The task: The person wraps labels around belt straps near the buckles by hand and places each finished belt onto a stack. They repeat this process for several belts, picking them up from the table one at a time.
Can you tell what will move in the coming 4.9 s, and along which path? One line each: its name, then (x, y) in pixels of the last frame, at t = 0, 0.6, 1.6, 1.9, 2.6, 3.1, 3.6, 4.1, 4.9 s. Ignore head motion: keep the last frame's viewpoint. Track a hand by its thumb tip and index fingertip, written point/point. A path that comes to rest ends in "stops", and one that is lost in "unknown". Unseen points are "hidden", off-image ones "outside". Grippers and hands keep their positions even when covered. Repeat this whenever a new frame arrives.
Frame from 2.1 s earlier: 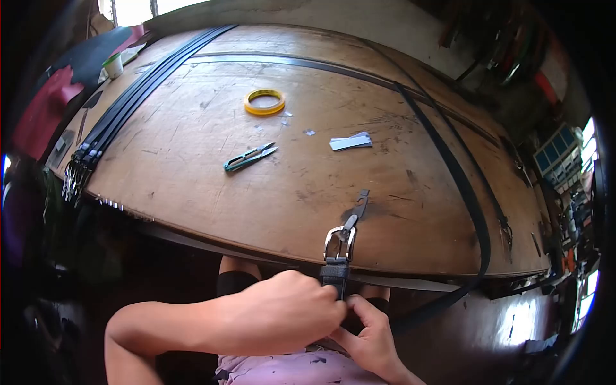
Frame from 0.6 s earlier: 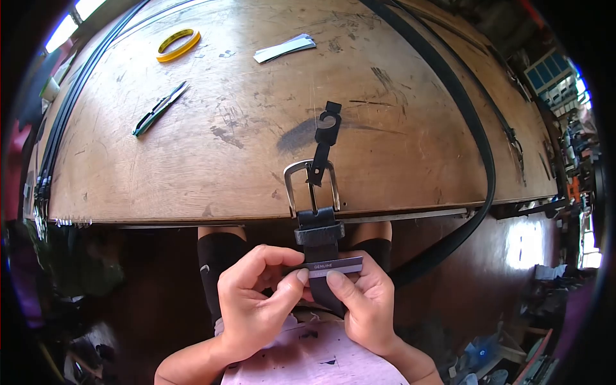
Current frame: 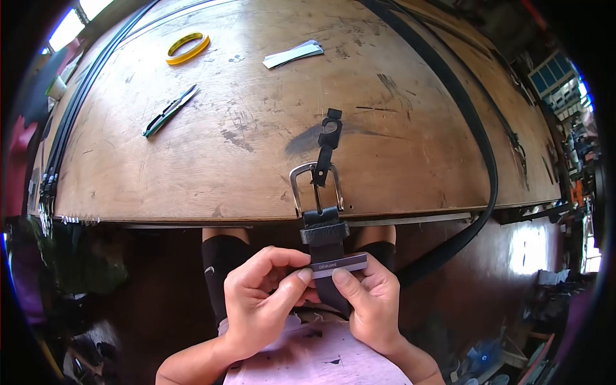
black leather belt with silver buckle: (487, 212) (493, 209) (544, 199) (519, 199) (521, 190) (511, 199) (499, 200) stops
grey and white paper label: (337, 265) (334, 262) (340, 172) (326, 178) (326, 179) (326, 179) (327, 176) stops
green thread snips: (170, 111) (170, 111) (170, 111) (170, 111) (170, 108) (258, 156) (281, 175) (286, 172) (294, 172)
left hand: (303, 270)/(307, 262) (310, 269)/(302, 270) (320, 287)/(323, 270) (277, 239)/(279, 224) (172, 104)/(164, 96) (259, 177)/(278, 145) (291, 200)/(308, 174) (297, 199)/(315, 175) (300, 192)/(317, 176)
right hand: (338, 270)/(327, 263) (340, 265)/(326, 263) (360, 177)/(360, 155) (331, 199)/(327, 182) (334, 193)/(336, 182) (339, 196)/(341, 180) stops

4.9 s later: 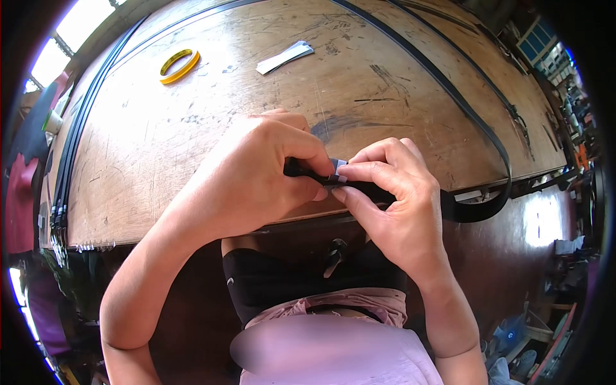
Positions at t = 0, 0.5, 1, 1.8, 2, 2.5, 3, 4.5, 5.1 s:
black leather belt with silver buckle: (508, 175) (517, 172) (523, 166) (523, 155) (519, 146) (508, 136) (506, 134) (473, 101) (485, 107)
green thread snips: (303, 172) (215, 111) (196, 125) stops
left hand: (311, 191)/(325, 173) (224, 136)/(228, 116) (310, 227)/(320, 208) (314, 231)/(330, 201) (314, 233)/(331, 200) (323, 227)/(331, 187) (332, 223)/(333, 183) (113, 238)/(116, 237) (104, 245)/(111, 255)
right hand: (347, 189)/(348, 172) (345, 190)/(349, 174) (347, 188)/(350, 175) (347, 186)/(350, 177) (351, 184)/(351, 175) (351, 174)/(345, 151) (356, 173)/(344, 155) (359, 176)/(357, 164) (351, 180)/(353, 166)

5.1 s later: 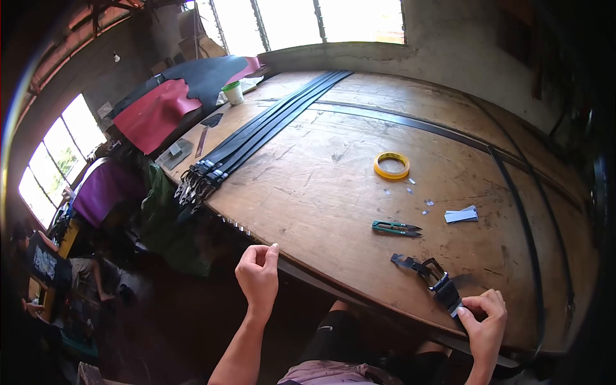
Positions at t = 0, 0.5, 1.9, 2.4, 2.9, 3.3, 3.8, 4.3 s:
black leather belt with silver buckle: (539, 298) (542, 333) (528, 337) (528, 337) (530, 337) (533, 344) (536, 339) (540, 334)
left hand: (272, 245)/(270, 255) (403, 278)/(401, 275) (451, 303)/(458, 300) (451, 306)/(457, 301) (449, 307)/(457, 297) (454, 304)/(458, 300) (453, 305)/(460, 300) (458, 302)/(460, 297)
right hand: (460, 313)/(466, 306) (461, 311)/(466, 305) (462, 310)/(467, 305) (463, 310)/(466, 305) (463, 311)/(466, 305) (462, 311)/(465, 306) (467, 311)/(470, 306) (444, 332)/(456, 313)

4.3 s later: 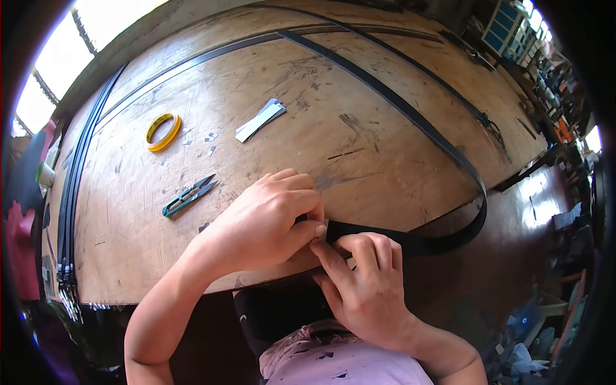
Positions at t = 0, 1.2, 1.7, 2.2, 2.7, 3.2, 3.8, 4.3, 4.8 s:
black leather belt with silver buckle: (482, 197) (487, 186) (495, 192) (493, 186) (490, 181) (503, 197) (544, 126) (312, 146) (330, 173)
grey and white paper label: (323, 229) hidden hidden (323, 227) (324, 229) (330, 235) (312, 357) (351, 275) (352, 295)
left hand: (314, 229)/(311, 222) (308, 262)/(324, 222) (308, 269)/(331, 229) (303, 256)/(323, 240) (308, 259)/(321, 237) (311, 248)/(318, 196) (306, 380)/(293, 354) (348, 330)/(333, 298) (350, 346)/(328, 291)
right hand: (328, 274)/(321, 245) (336, 276)/(327, 248) (343, 276)/(339, 251) (350, 269)/(342, 246) (348, 266)/(343, 245) (348, 266)/(346, 253) (516, 71)/(507, 43) (371, 264)/(376, 256) (366, 331)/(371, 277)

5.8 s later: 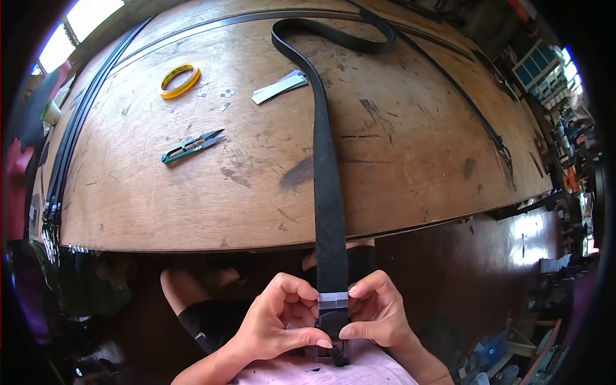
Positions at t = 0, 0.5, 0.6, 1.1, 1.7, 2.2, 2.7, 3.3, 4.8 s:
black leather belt with silver buckle: (326, 173) (325, 174) (325, 173) (326, 175) (314, 178) (315, 176) (316, 181) (311, 180) (309, 181)
grey and white paper label: (333, 300) (335, 296) (336, 294) (337, 296) (329, 301) (331, 305) (332, 306) (330, 308) (322, 306)
left hand: (328, 341)/(308, 296) (330, 339)/(313, 306) (334, 338)/(315, 308) (333, 335)/(312, 293) (325, 337)/(304, 300) (327, 337)/(306, 303) (332, 336)/(318, 301) (328, 337)/(326, 304) (318, 333)/(304, 303)
right hand: (342, 334)/(354, 292) (345, 330)/(355, 289) (346, 327)/(357, 286) (347, 329)/(356, 284) (339, 330)/(348, 294) (341, 330)/(350, 299) (341, 330)/(350, 298) (336, 327)/(344, 304) (325, 327)/(331, 322)

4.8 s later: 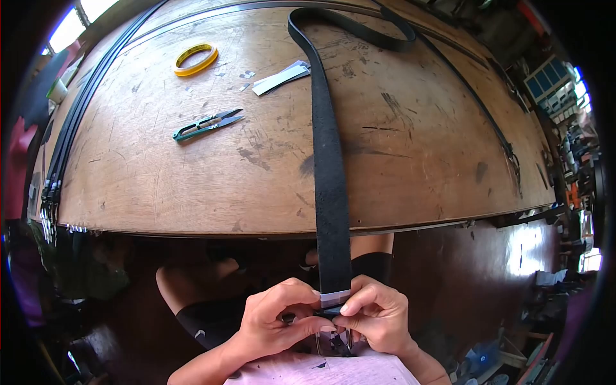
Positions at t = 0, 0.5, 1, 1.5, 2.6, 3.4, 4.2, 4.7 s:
black leather belt with silver buckle: (329, 168) (312, 172) (323, 168) (320, 168) (312, 167) (320, 162) (346, 164) (361, 168)
left hand: (328, 326)/(317, 295) (330, 326)/(330, 293) (336, 327)/(327, 287) (321, 324)/(300, 291) (323, 320)/(302, 295) (318, 321)/(301, 295) (320, 297)/(311, 295) (327, 308)/(329, 300)
right hand: (335, 320)/(343, 315) (335, 320)/(332, 315) (335, 316)/(338, 303) (338, 312)/(345, 290) (333, 306)/(337, 291) (337, 300)/(340, 288) (330, 290)/(326, 285) (342, 289)/(337, 274)

